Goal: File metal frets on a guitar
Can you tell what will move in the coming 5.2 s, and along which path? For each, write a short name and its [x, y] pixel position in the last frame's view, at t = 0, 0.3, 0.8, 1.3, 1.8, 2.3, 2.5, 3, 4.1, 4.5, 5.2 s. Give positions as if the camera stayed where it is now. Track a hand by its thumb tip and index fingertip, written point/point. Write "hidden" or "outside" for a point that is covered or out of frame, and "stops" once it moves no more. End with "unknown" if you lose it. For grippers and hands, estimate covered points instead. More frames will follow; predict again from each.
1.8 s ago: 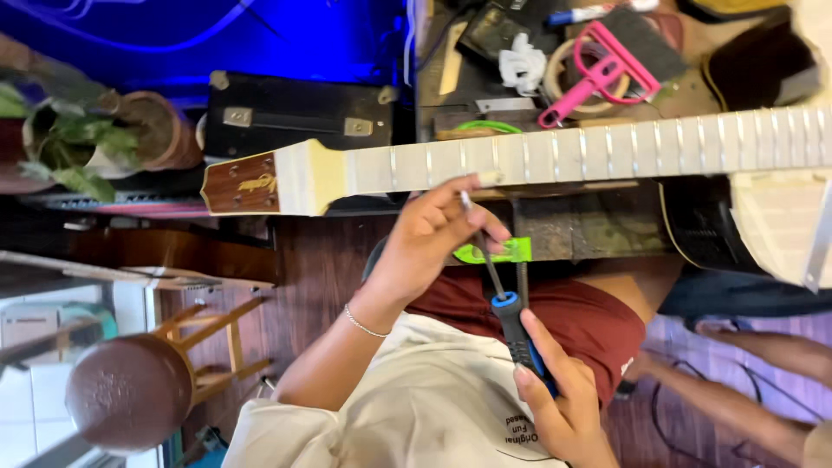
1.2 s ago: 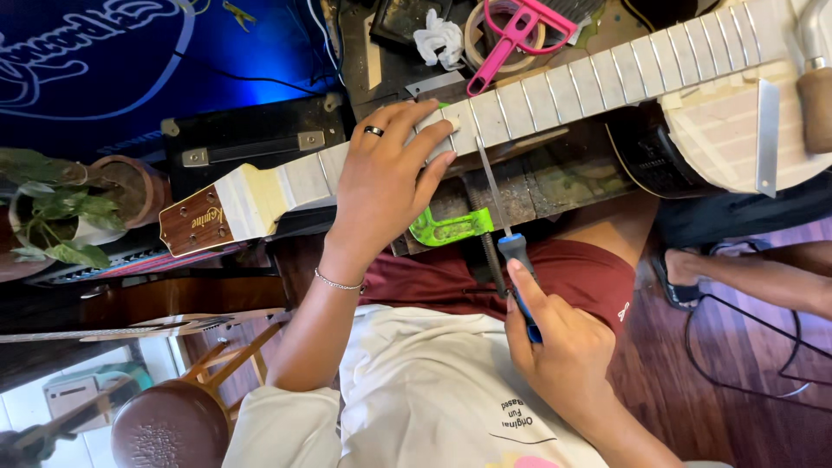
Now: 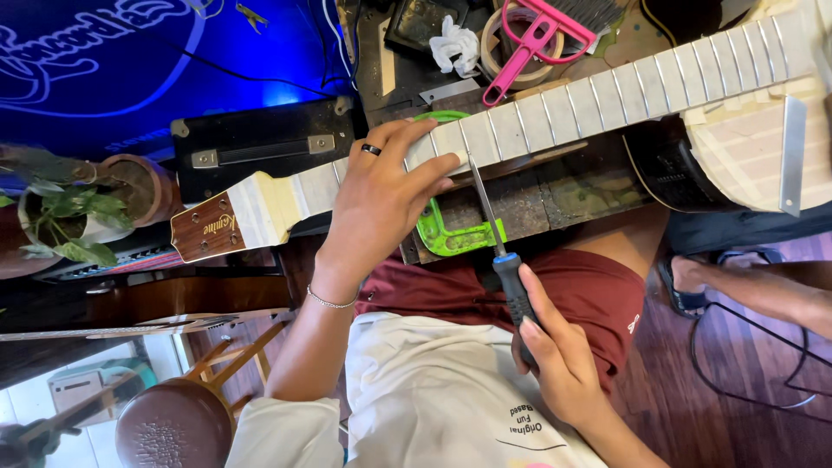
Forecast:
metal file with black and blue handle: [504, 261] [489, 215] [495, 230] [503, 258] [494, 226] [487, 200] [503, 244] [489, 202] [504, 259] [505, 219] [502, 259]
left hand: [450, 176]/[450, 163] [446, 173]/[451, 163] [444, 174]/[452, 162] [446, 174]/[453, 162] [446, 173]/[452, 164] [446, 173]/[451, 162] [446, 171]/[452, 161] [446, 171]/[452, 162] [430, 179]/[456, 168] stops
right hand: [531, 323]/[528, 265] [512, 291]/[509, 234] [516, 300]/[514, 241] [517, 314]/[516, 257] [513, 296]/[512, 238] [511, 278]/[508, 219] [519, 302]/[516, 242] [512, 281]/[509, 223] [527, 316]/[524, 260] [532, 279]/[523, 228] [527, 303]/[521, 253]

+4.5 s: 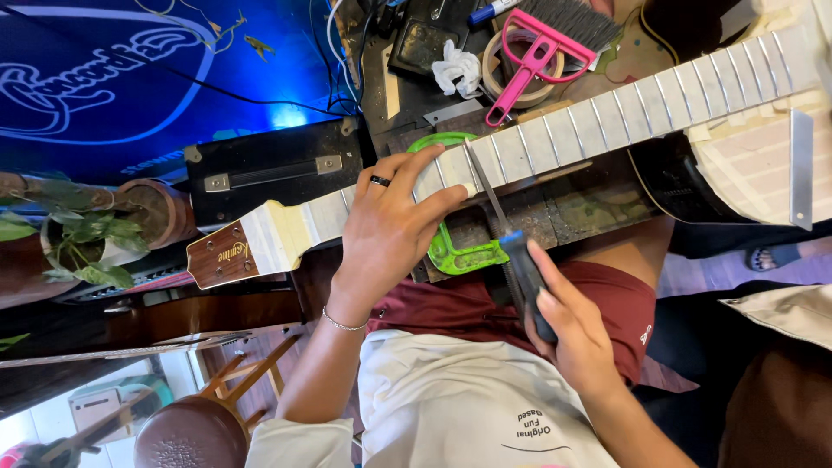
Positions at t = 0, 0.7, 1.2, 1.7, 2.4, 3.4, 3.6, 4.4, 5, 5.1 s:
metal file with black and blue handle: [511, 239] [510, 278] [508, 266] [512, 280] [504, 272] [546, 314] [560, 294] [504, 277] [508, 275] [505, 270]
left hand: [438, 201]/[456, 195] [438, 200]/[460, 197] [456, 195]/[450, 180] [432, 196]/[462, 198] [430, 193]/[461, 201] [455, 201]/[446, 174] [457, 201]/[445, 169] [457, 202]/[447, 198] stops
right hand: [541, 300]/[530, 247] [536, 323]/[529, 272] [537, 309]/[524, 262] [538, 334]/[533, 286] [519, 333]/[517, 284] [542, 343]/[573, 307] [554, 331]/[572, 295] [516, 339]/[524, 302] [516, 332]/[523, 286] [512, 327]/[520, 278]

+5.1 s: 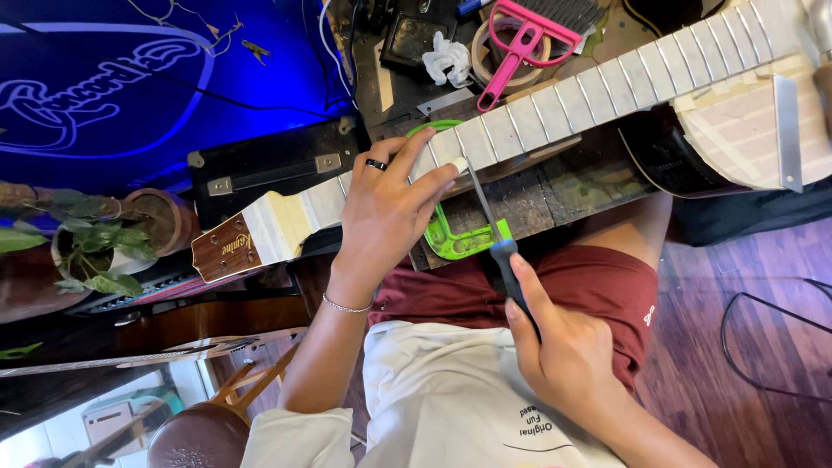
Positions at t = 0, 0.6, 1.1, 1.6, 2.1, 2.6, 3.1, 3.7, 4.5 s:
metal file with black and blue handle: [502, 247] [495, 229] [493, 226] [490, 217] [497, 231] [490, 210] [502, 247] [497, 231] [507, 259]
right hand: [511, 302]/[517, 254] [508, 291]/[513, 239] [504, 288]/[510, 233] [505, 286]/[512, 233] [511, 289]/[516, 235] [509, 283]/[512, 227] [516, 302]/[520, 247] [515, 295]/[519, 242] [520, 313]/[525, 259]

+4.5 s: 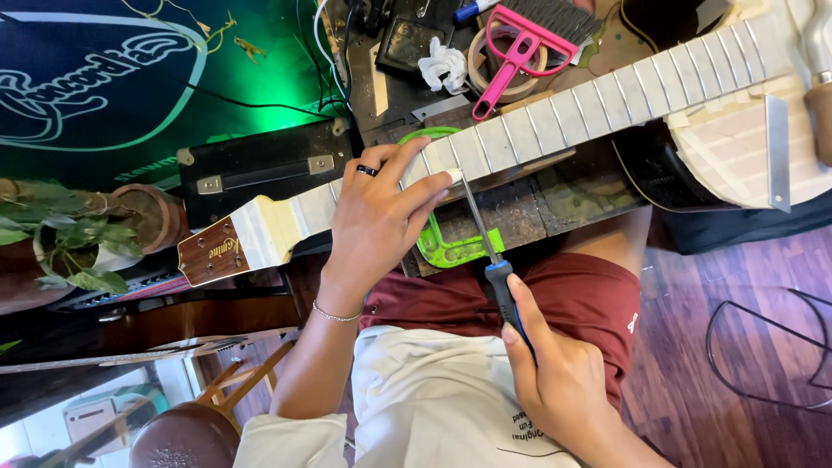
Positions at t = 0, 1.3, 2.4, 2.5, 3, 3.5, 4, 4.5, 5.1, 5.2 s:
metal file with black and blue handle: [498, 269] [492, 254] [513, 252] [509, 254] [514, 293] [514, 306] [508, 297] [514, 261] [514, 275] [517, 273]
left hand: [443, 186]/[443, 185] [443, 187]/[442, 184] [442, 178]/[440, 176] [435, 174]/[441, 174] [429, 164]/[442, 169] [431, 165]/[447, 165] [442, 173]/[449, 168] [430, 179]/[444, 181] [418, 191]/[447, 186] [414, 196]/[448, 187]
right hand: [511, 324]/[516, 269] [509, 317]/[516, 265] [528, 311]/[541, 257] [520, 314]/[541, 255] [517, 344]/[538, 295] [513, 345]/[526, 316] [518, 349]/[533, 306] [535, 315]/[541, 263] [542, 330]/[539, 278] [543, 329]/[539, 279]

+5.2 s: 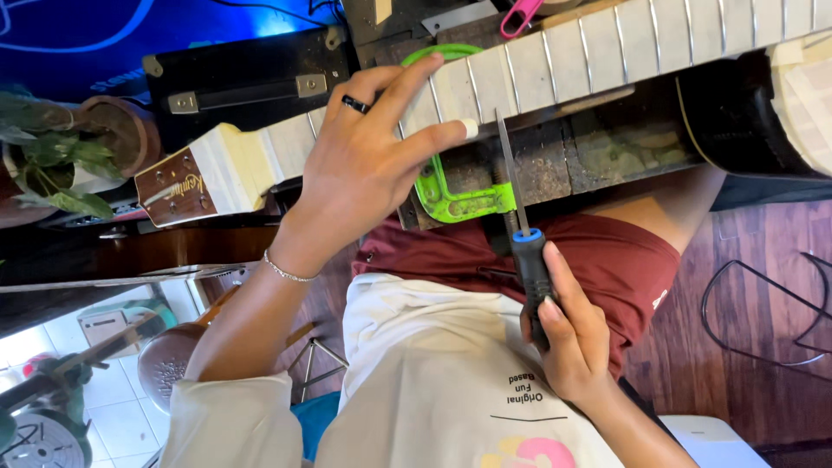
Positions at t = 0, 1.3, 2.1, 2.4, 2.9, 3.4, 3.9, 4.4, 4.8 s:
metal file with black and blue handle: [526, 238] [521, 238] [514, 234] [517, 231] [508, 210] [511, 221] [509, 217] [506, 214] [511, 209]
left hand: [411, 137]/[454, 129] [435, 131]/[456, 133] [424, 129]/[456, 135] [412, 130]/[450, 134] [439, 128]/[442, 125] [417, 129]/[458, 133] [415, 129]/[455, 133] [412, 129]/[457, 132] [431, 128]/[454, 119]
right hand: [548, 306]/[551, 247] [544, 301]/[544, 241] [524, 302]/[532, 250] [550, 293]/[545, 227] [536, 268]/[535, 208] [534, 281]/[538, 221] [524, 278]/[530, 218] [518, 275]/[525, 220] [539, 264]/[535, 201]

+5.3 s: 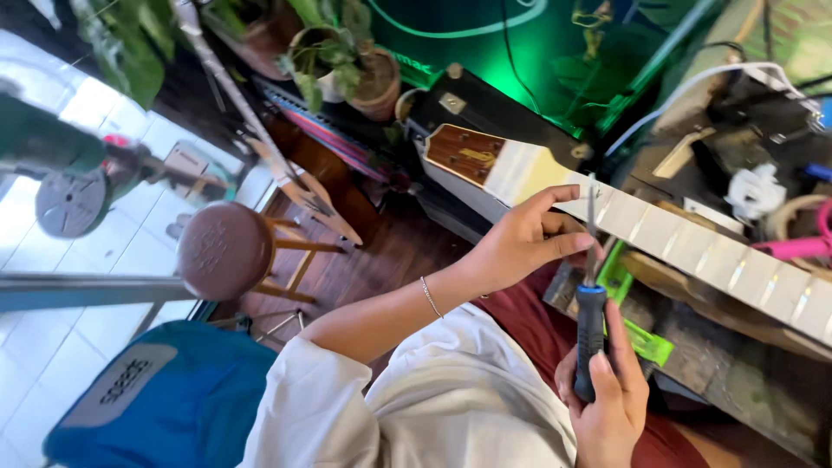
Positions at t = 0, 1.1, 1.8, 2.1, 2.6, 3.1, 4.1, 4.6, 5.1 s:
metal file with black and blue handle: [591, 291] [688, 373] [707, 335] [728, 307] [690, 345] [672, 349] [696, 340] [709, 302] [716, 296]
left hand: [584, 239]/[587, 194] [692, 269]/[695, 262] [704, 281]/[721, 265] [698, 281]/[717, 257] [681, 253]/[696, 218] [678, 253]/[693, 239] [678, 250]/[692, 235] stops
right hand: [597, 354]/[614, 301] [690, 441]/[706, 394] [693, 400]/[719, 356] [716, 376]/[735, 332] [684, 408]/[707, 365] [652, 407]/[682, 367] [643, 389]/[688, 341] [652, 366]/[698, 322] [661, 356]/[707, 319]

